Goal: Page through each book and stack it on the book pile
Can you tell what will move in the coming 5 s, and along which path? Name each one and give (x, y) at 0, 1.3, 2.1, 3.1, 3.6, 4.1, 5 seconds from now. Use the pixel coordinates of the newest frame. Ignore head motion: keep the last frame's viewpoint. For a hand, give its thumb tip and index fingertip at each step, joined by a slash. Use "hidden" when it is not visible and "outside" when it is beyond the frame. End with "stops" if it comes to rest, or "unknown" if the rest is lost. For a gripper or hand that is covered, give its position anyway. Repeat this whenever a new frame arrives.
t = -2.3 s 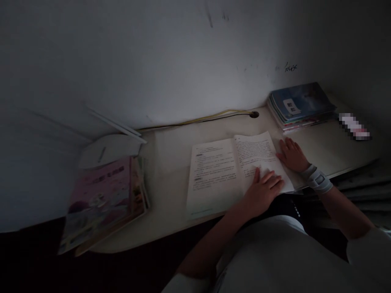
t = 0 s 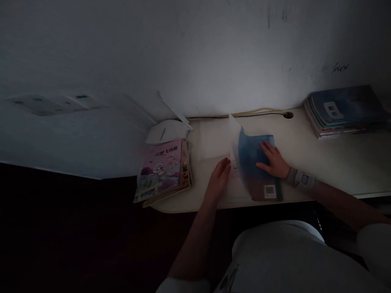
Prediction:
blue math textbook: (258, 167) (269, 173) (275, 163) (272, 166) (272, 166) (277, 162) (277, 165)
clear plastic book cover: (239, 159) (278, 156) (275, 120) (270, 120) (267, 120) (271, 122) (273, 123)
left hand: (229, 165)/(228, 160) (249, 169)/(248, 168) (237, 169)/(239, 168) (241, 152)/(232, 147) (237, 156)/(235, 153) (233, 154)/(234, 147) (248, 155)/(244, 157)
right hand: (257, 163)/(259, 143) (288, 198)/(288, 174) (297, 133)/(295, 132) unknown

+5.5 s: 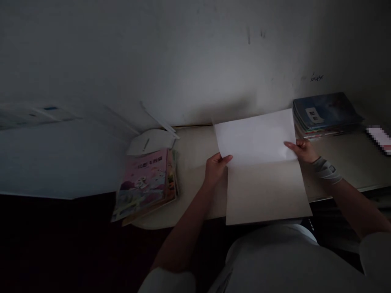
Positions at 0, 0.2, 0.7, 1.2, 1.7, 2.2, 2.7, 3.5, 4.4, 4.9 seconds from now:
blue math textbook: (261, 165) (261, 162) (260, 174) (261, 170) (263, 184) (263, 184) (265, 184) (264, 180) (262, 168) (249, 183)
clear plastic book cover: (255, 126) (253, 119) (254, 144) (258, 136) (265, 192) (265, 190) (266, 191) (266, 177) (264, 168) (243, 188)
left hand: (232, 157)/(229, 160) (229, 153)/(226, 159) (226, 157)/(219, 149) (220, 168)/(217, 160) (252, 195)/(252, 174) (227, 167)/(224, 172) (229, 168)/(227, 171) (227, 165)/(225, 167) (210, 142)/(203, 142) (239, 122)/(232, 119)
right hand: (285, 145)/(295, 153) (286, 142)/(291, 149) (289, 145)/(291, 146) (293, 157)/(295, 153) (293, 173)/(288, 170) (291, 165)/(294, 163) (289, 165)/(295, 168) (288, 158)/(293, 161) (304, 134)/(317, 124) unknown

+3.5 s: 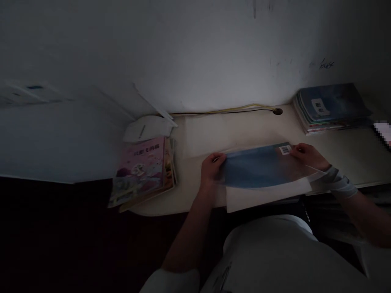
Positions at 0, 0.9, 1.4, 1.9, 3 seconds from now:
blue math textbook: (264, 173) (264, 159) (250, 174) (283, 118) (274, 137)
clear plastic book cover: (266, 169) (266, 159) (244, 179) (280, 129) (274, 143)
left hand: (226, 155)/(224, 158) (208, 129)/(200, 128) (242, 104)/(234, 99) (227, 137)/(212, 98) (241, 144)/(232, 120)
right hand: (290, 151)/(294, 155) (311, 125)/(326, 114) unknown

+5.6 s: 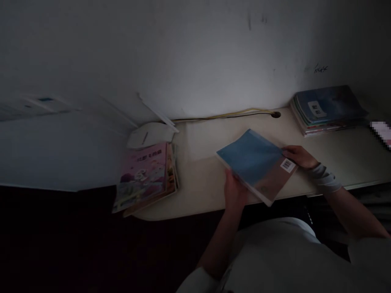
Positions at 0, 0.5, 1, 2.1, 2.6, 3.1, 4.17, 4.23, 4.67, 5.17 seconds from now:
blue math textbook: (258, 165) (263, 167) (259, 165) (260, 173) (255, 140) (261, 142) (249, 148) (248, 153) (285, 162) (279, 164)
clear plastic book cover: (258, 165) (264, 168) (260, 166) (262, 173) (259, 137) (266, 143) (259, 153) (255, 161) (263, 166) (245, 173)
left hand: (234, 165)/(240, 162) (254, 183)/(250, 173) (234, 171)/(239, 171) (240, 182)/(238, 173) (216, 158)/(220, 159) (221, 159)/(216, 147) (249, 149)/(234, 166) (255, 140)/(240, 157) (271, 126)/(268, 138) unknown
right hand: (281, 152)/(278, 152) (287, 154)/(288, 161) (278, 147)/(283, 152) (274, 145)/(282, 154) (293, 124)/(294, 139) (298, 131)/(282, 134) (273, 133)/(272, 124) (271, 139)/(274, 123) (309, 142)/(284, 143) (292, 155)/(291, 155)

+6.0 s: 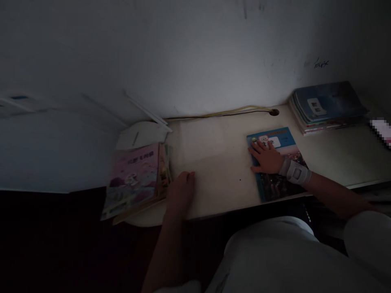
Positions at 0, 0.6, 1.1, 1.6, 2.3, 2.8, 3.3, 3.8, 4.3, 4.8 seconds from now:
blue math textbook: (278, 164) (278, 163) (280, 162) (275, 164) (269, 167) (275, 168) (269, 166) (262, 163) stops
clear plastic book cover: (223, 181) (208, 182) stops
left hand: (194, 174)/(193, 180) (253, 184)/(248, 166) (280, 187)/(271, 164) (243, 175)/(235, 163) (239, 178)/(238, 164) (224, 174)/(223, 165) (242, 177)/(238, 165) (239, 177)/(239, 169) (225, 176)/(223, 164) (228, 182)/(228, 168)
right hand: (251, 168)/(249, 149) (289, 152)/(295, 141) (295, 148)/(289, 137) (244, 172)/(238, 155) (234, 162)/(230, 151) (242, 169)/(234, 153) (232, 154)/(231, 151) (268, 211)/(251, 182) (250, 206)/(244, 185) (241, 202)/(239, 198)

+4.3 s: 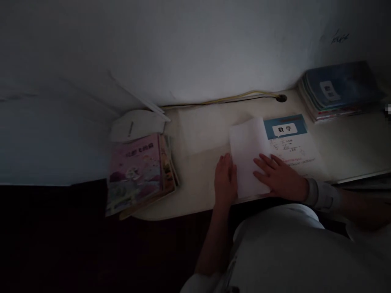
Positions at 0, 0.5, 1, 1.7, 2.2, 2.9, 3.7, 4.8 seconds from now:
clear plastic book cover: (211, 173) (211, 173) (211, 173) (211, 173) (211, 173) (211, 173) (211, 173) (223, 152)
left hand: (234, 167)/(231, 154) (237, 172)/(236, 158) (234, 174)/(233, 161) (235, 173)/(237, 163) (237, 173)/(238, 162) (266, 186)/(276, 172) (281, 199)/(278, 175) (194, 135)/(223, 131)
right hand: (261, 196)/(254, 175) (253, 192)/(249, 188) (249, 190)/(246, 185) (246, 130)/(246, 117) (246, 132)/(245, 118) (249, 130)/(248, 121) (245, 137)/(245, 126) (254, 117)/(251, 108)

